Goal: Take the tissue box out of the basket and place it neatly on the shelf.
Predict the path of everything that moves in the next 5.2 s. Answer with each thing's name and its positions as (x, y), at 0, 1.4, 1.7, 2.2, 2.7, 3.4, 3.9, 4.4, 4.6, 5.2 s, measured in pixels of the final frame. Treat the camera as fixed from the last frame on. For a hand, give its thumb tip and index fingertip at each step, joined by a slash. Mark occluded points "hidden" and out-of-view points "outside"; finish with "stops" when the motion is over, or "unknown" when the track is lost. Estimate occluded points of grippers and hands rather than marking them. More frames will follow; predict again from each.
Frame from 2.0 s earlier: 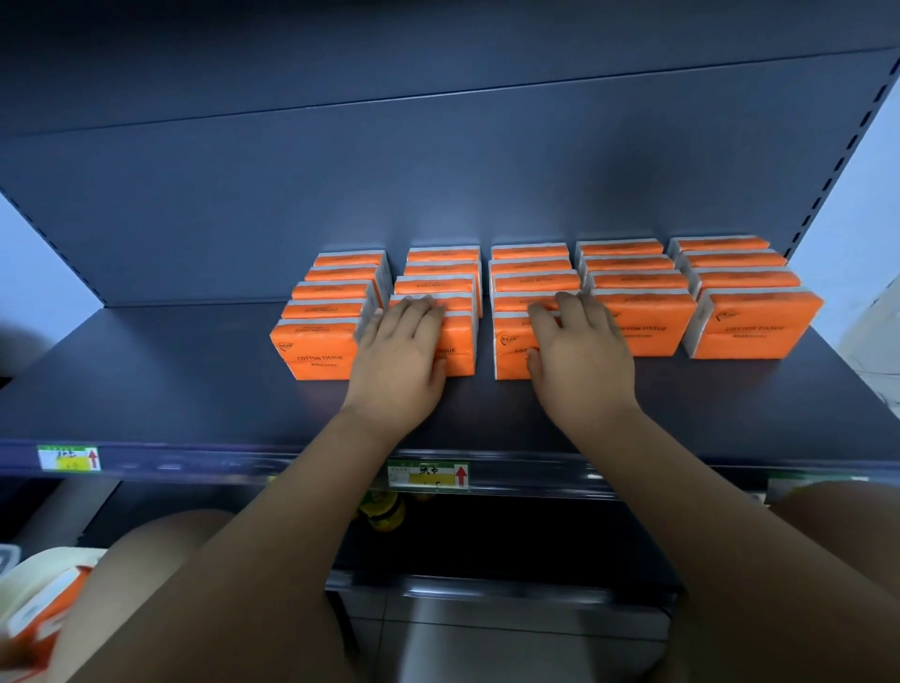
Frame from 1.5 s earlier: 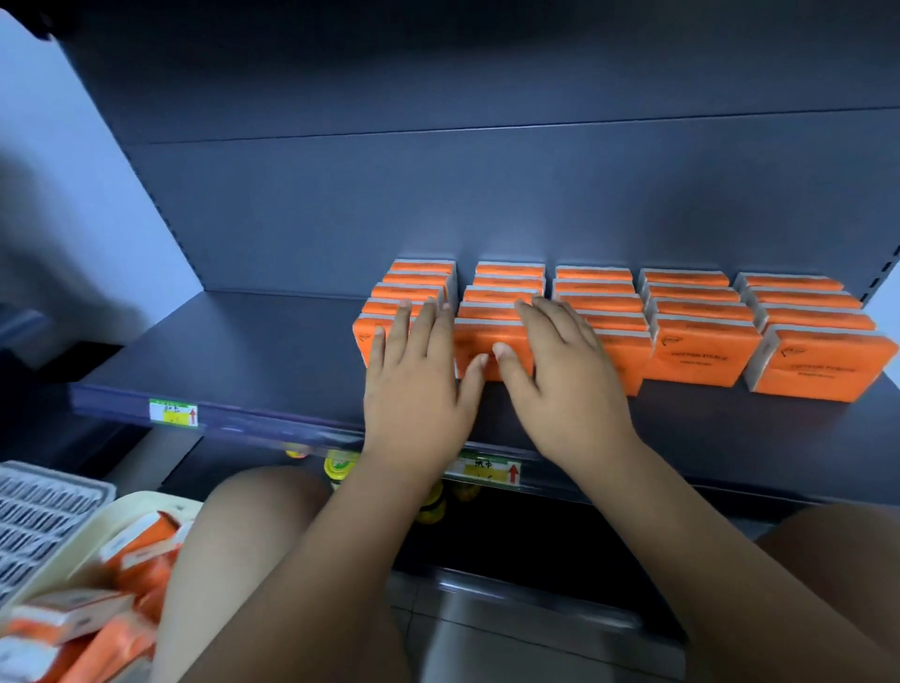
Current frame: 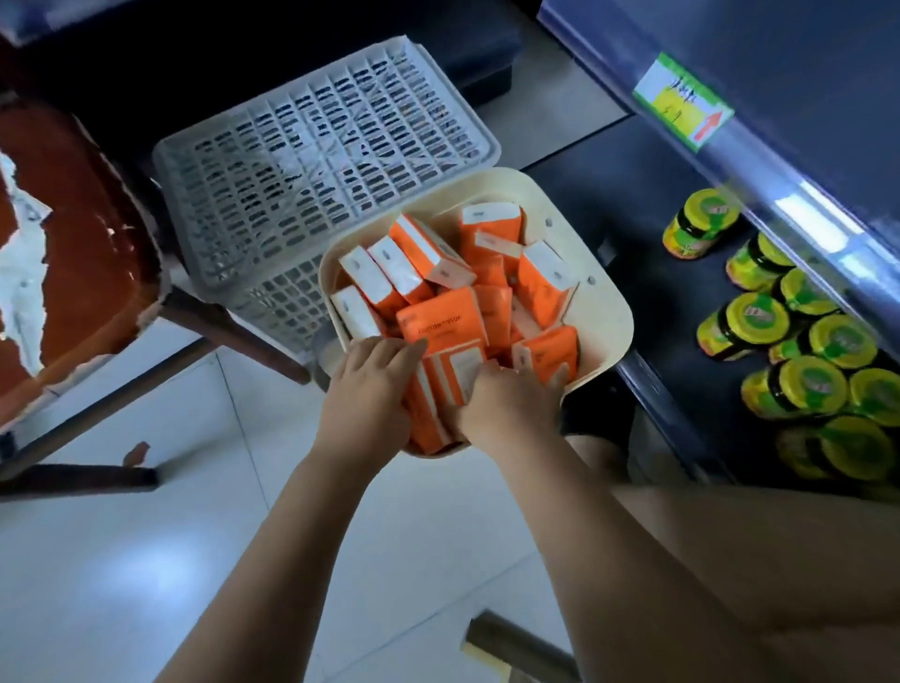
orange tissue pack: (443, 324) (448, 327) (451, 329) (445, 292) (890, 202) hidden hidden hidden hidden hidden
orange tissue pack: (548, 352) (531, 327) (530, 330) (547, 232) outside hidden hidden hidden hidden hidden
left hand: (392, 396)/(417, 346) (445, 325)/(417, 324) (440, 316)/(419, 308) (425, 282)/(417, 276) (839, 186)/(781, 124) unknown
right hand: (458, 399)/(480, 392) (520, 335)/(554, 322) (517, 355)/(548, 301) (560, 219)/(579, 213) outside unknown

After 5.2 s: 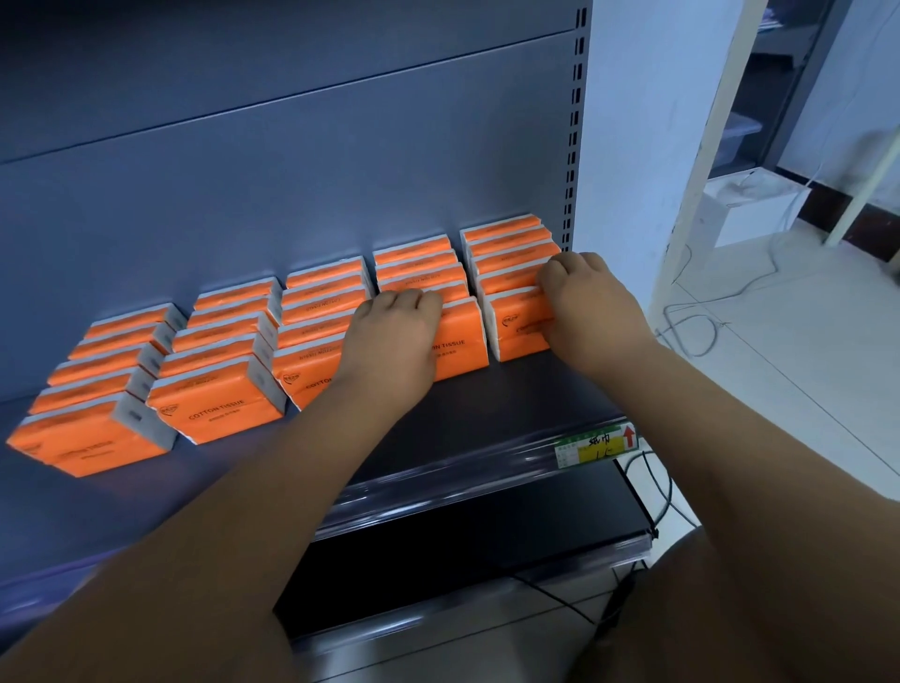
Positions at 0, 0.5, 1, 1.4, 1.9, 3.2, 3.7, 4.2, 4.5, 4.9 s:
orange tissue pack: (529, 321) (528, 322) (524, 321) (517, 323) (506, 311) stops
left hand: (420, 345)/(427, 304) (417, 348)/(428, 298) (418, 349)/(430, 300) (427, 342)/(421, 299) (202, 432)/(148, 392) outside outside outside outside outside
right hand: (571, 315)/(554, 289) (559, 320)/(548, 285) (532, 324)/(527, 277) (519, 329)/(508, 277) (254, 385)/(269, 335) outside outside outside outside outside

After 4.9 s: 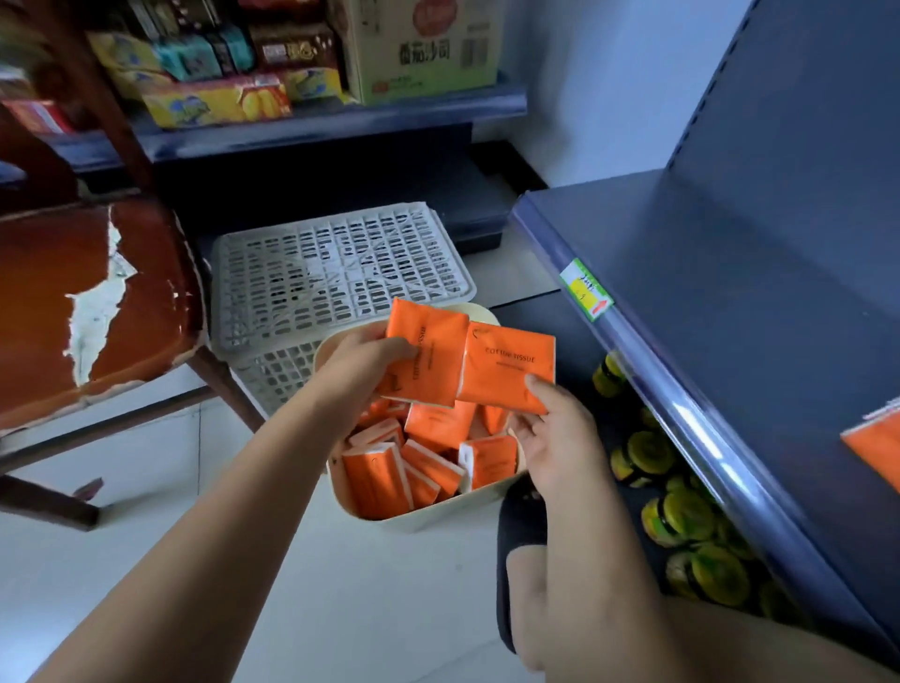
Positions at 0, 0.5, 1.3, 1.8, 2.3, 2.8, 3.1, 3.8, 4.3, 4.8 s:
orange tissue pack: (423, 352) (643, 289) outside hidden outside outside outside outside outside outside
orange tissue pack: (506, 368) (788, 369) outside hidden hidden hidden hidden hidden hidden hidden
left hand: (415, 352)/(420, 348) (642, 287)/(660, 270) outside unknown
right hand: (522, 381)/(519, 373) (817, 401)/outside unknown

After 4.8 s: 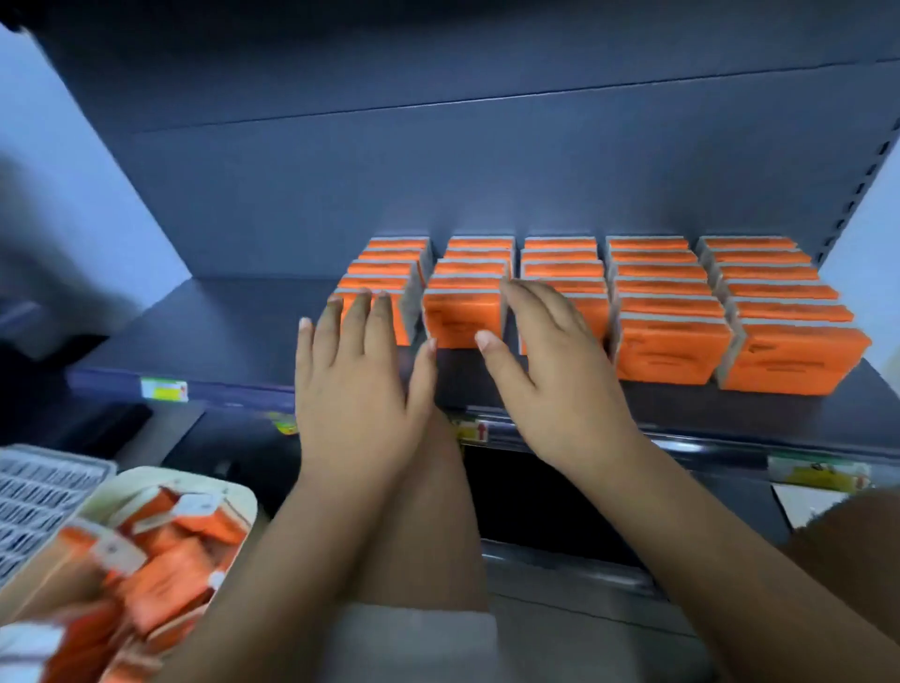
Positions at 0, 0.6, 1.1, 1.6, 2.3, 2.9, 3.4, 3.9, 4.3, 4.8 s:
orange tissue pack: hidden outside outside (3, 660) outside (15, 422) (320, 311) (456, 343) (454, 337) (457, 335)
orange tissue pack: hidden hidden outside (41, 591) (39, 528) (163, 378) (500, 301) (560, 345) (545, 348) (547, 341)
left hand: (419, 343)/(374, 305) (13, 676)/outside (17, 678)/outside outside outside (32, 459)/(11, 431) (320, 298)/(301, 263) (451, 347)/(463, 312) (439, 351)/(471, 313) (445, 342)/(454, 307)
right hand: (489, 330)/(506, 285) (89, 624)/(129, 581) (44, 653)/(49, 632) (69, 606)/(69, 575) (65, 526)/(88, 477) (216, 366)/(199, 312) (542, 316)/(545, 263) (598, 354)/(592, 313) (600, 361)/(588, 334) (582, 361)/(563, 316)

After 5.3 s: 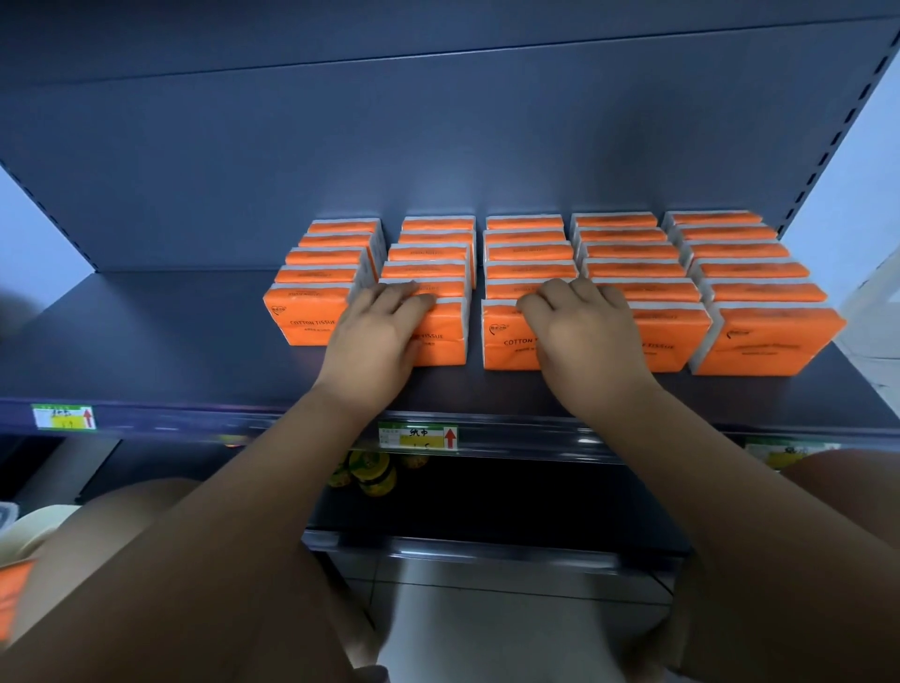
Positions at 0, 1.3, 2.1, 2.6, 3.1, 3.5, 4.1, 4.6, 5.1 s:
orange tissue pack: (425, 332) (398, 336) stops
orange tissue pack: hidden hidden outside (8, 604) (21, 605) (0, 569) (134, 358) (336, 308) (299, 335)
orange tissue pack: outside outside outside outside outside outside outside (162, 325) (125, 335)
left hand: (405, 343)/(422, 298) (49, 460)/outside outside outside outside outside outside (165, 329)/(133, 275) (100, 332)/(74, 290)
right hand: (567, 346)/(542, 316) (92, 393)/(139, 308) outside/(1, 617) unknown

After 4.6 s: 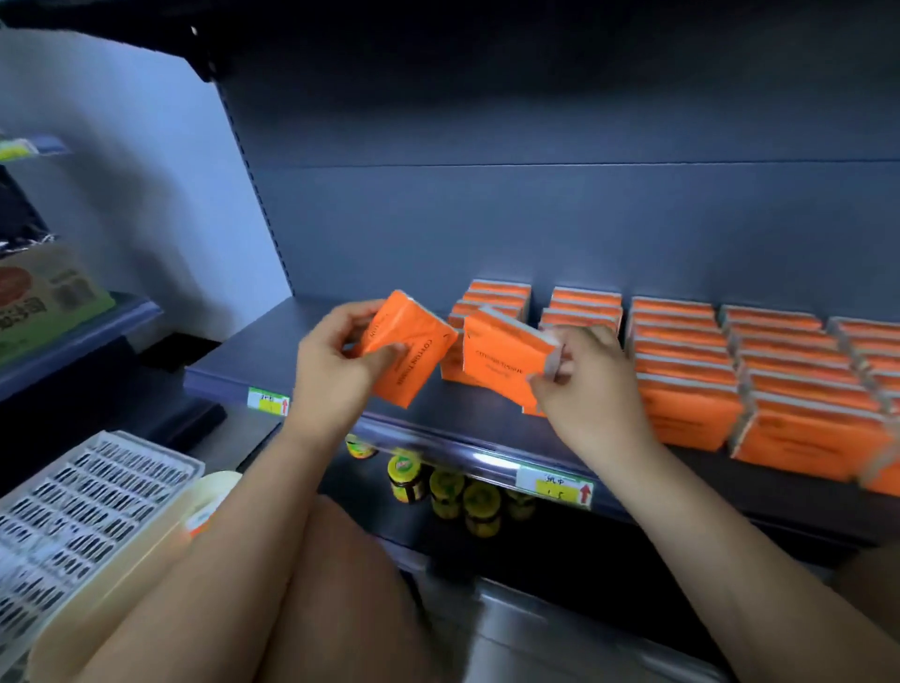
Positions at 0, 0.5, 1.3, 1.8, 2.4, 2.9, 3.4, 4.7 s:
orange tissue pack: (509, 356) (462, 373) (486, 371) (469, 355) (469, 355) (469, 355) (469, 355) hidden
orange tissue pack: (405, 348) (363, 350) (426, 358) (448, 386) (461, 389) (462, 389) (456, 388) hidden
left hand: (400, 350)/(392, 309) (345, 344)/(338, 312) (398, 380)/(400, 340) (424, 377)/(429, 376) (435, 381)/(434, 373) (437, 381)/(436, 373) (411, 371)/(380, 345) (199, 588)/(180, 587)
right hand: (538, 382)/(535, 353) (491, 390)/(487, 351) (479, 374)/(485, 345) (478, 404)/(489, 387) (489, 399)/(499, 381) (489, 406)/(501, 381) (473, 375)/(489, 345) (228, 556)/(214, 531)

